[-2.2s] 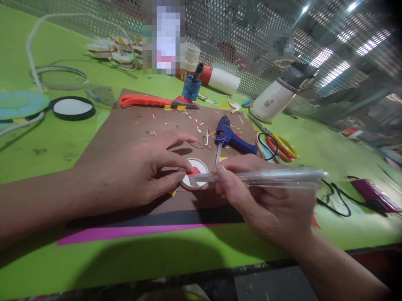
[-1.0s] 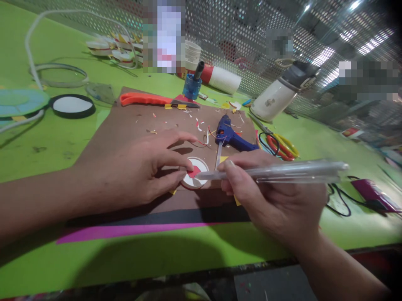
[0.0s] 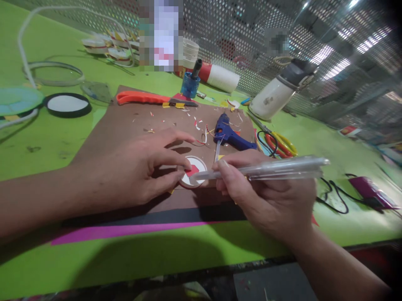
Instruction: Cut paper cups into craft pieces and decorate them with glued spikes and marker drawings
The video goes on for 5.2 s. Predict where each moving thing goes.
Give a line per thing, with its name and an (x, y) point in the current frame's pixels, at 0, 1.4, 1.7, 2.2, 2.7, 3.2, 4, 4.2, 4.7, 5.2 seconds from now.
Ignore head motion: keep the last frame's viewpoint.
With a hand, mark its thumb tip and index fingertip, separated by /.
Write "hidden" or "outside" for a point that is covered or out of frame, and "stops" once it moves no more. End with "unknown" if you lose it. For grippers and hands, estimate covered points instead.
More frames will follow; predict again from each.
clear silver pen: (260, 170) (261, 166) (261, 164) (264, 164) (257, 166) (261, 162) (274, 151) (270, 153) (286, 148) (292, 148)
left hand: (190, 174)/(197, 176) (188, 176)/(195, 179) (188, 175)/(194, 176) (187, 174)/(196, 175) (188, 174)/(200, 175) (188, 174)/(196, 175) (184, 174)/(196, 175) (183, 178)/(196, 176) (184, 175)/(191, 168) (181, 183)/(199, 148)
right hand: (219, 167)/(213, 180) (222, 161)/(221, 181) (225, 160)/(226, 186) (226, 160)/(222, 175) (219, 162)/(215, 176) (226, 156)/(225, 183) (240, 147)/(234, 167) (239, 147)/(235, 171) (249, 142)/(240, 159) (252, 142)/(240, 150)

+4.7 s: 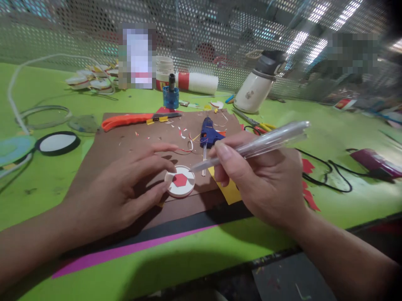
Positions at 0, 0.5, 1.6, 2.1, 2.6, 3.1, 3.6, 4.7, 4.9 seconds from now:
clear silver pen: (249, 148) (253, 148) (217, 150) (216, 152) (220, 147) (220, 147) (222, 144) (203, 166) (200, 164)
white paper cup base: (180, 181) (180, 181) (179, 174) (180, 167) (167, 181) (156, 157) (156, 166) (176, 184) (177, 182)
red paper hexagon: (180, 180) (180, 180) (179, 173) (178, 168) (178, 176) (178, 176) hidden hidden hidden
left hand: (170, 188)/(178, 179) (170, 196)/(182, 159) (181, 189)/(178, 157) (166, 179)/(189, 159) (175, 186)/(195, 170) (155, 167)/(167, 147) (141, 150)/(170, 142) (157, 176)/(178, 144) (167, 202)/(178, 156)
right hand: (217, 148)/(212, 165) (218, 148)/(208, 157) (200, 158)/(199, 147) (201, 156)/(199, 150) (206, 150)/(201, 147) (206, 152)/(200, 146) (208, 144)/(196, 138) (180, 198)/(174, 164) (184, 192)/(175, 163)

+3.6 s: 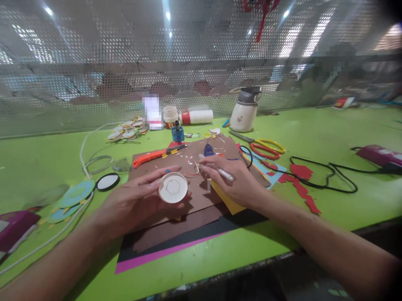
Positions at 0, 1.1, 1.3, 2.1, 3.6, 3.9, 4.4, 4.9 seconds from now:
clear silver pen: (216, 167) (203, 185) (202, 184) (214, 167) (215, 172) (222, 162) (218, 163) (215, 163)
white paper cup base: (173, 188) (186, 199) (188, 199) (193, 195) (200, 190) stops
red paper hexagon: hidden hidden hidden hidden hidden hidden (185, 250) (189, 242)
left hand: (164, 180)/(180, 172) (175, 195)/(186, 172) (183, 215)/(188, 180) (193, 204)/(188, 183) unknown
right hand: (206, 169)/(198, 165) (191, 209)/(184, 186) (194, 206)/(185, 185) (203, 172)/(199, 167) (206, 173)/(199, 173) (213, 163)/(206, 162) (210, 164)/(203, 166) (208, 165)/(202, 167)

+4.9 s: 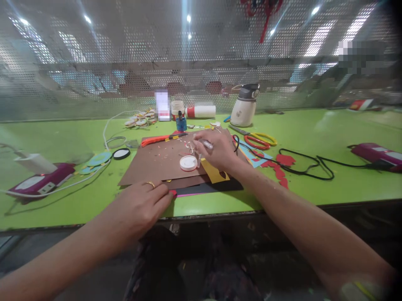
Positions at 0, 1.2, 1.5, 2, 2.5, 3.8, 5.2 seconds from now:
clear silver pen: (203, 141) (202, 142) (206, 139) (237, 118) (237, 104) (266, 100) (273, 98)
left hand: (158, 202)/(175, 196) (166, 203)/(175, 204) (160, 198)/(176, 203) (157, 145)/(159, 152) (174, 154)/(172, 161) (174, 159)/(174, 160) (173, 157)/(173, 163)
right hand: (196, 142)/(192, 144) (194, 143)/(190, 145) (199, 139)/(193, 139) (225, 110)/(223, 113) (229, 89)/(224, 103) (254, 87)/(247, 93) (256, 92)/(255, 89)

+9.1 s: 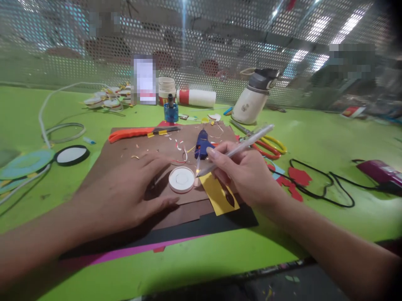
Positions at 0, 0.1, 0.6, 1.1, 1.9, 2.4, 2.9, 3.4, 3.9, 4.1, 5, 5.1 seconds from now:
clear silver pen: (236, 150) (237, 150) (225, 155) (223, 169) (218, 174) (216, 173) (216, 173) (217, 174) (217, 174) (217, 174) (215, 176) (215, 176)
white paper cup base: (182, 179) (182, 179) (180, 188) (179, 192) stops
left hand: (179, 197)/(182, 166) (183, 199)/(183, 164) (180, 199)/(186, 163) (181, 200)/(190, 162) (181, 202)/(187, 164) (181, 202)/(186, 164) (181, 201)/(187, 165) (181, 201)/(187, 166) (181, 201)/(187, 166) (180, 203)/(186, 167) stops
right hand: (207, 148)/(212, 163) (210, 149)/(212, 164) (206, 158)/(207, 170) (197, 176)/(199, 195) (193, 180)/(196, 199) (192, 178)/(196, 198) (192, 180)/(196, 197) (192, 180)/(196, 197) (192, 181)/(196, 196) (192, 182)/(196, 194) (192, 181)/(200, 206) (192, 181)/(200, 205)

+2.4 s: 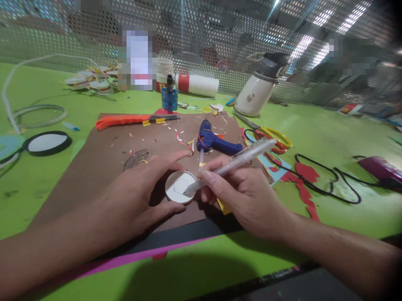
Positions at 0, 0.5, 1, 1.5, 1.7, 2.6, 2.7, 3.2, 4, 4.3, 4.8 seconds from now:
right hand: (199, 173)/(205, 196) (199, 175)/(205, 195) (199, 175)/(204, 194) (199, 176)/(204, 194) (199, 177)/(204, 192) (200, 176)/(210, 206) (200, 175)/(209, 205) (199, 173)/(206, 200) (200, 170)/(207, 197) (200, 172)/(207, 198) (199, 174)/(208, 202)

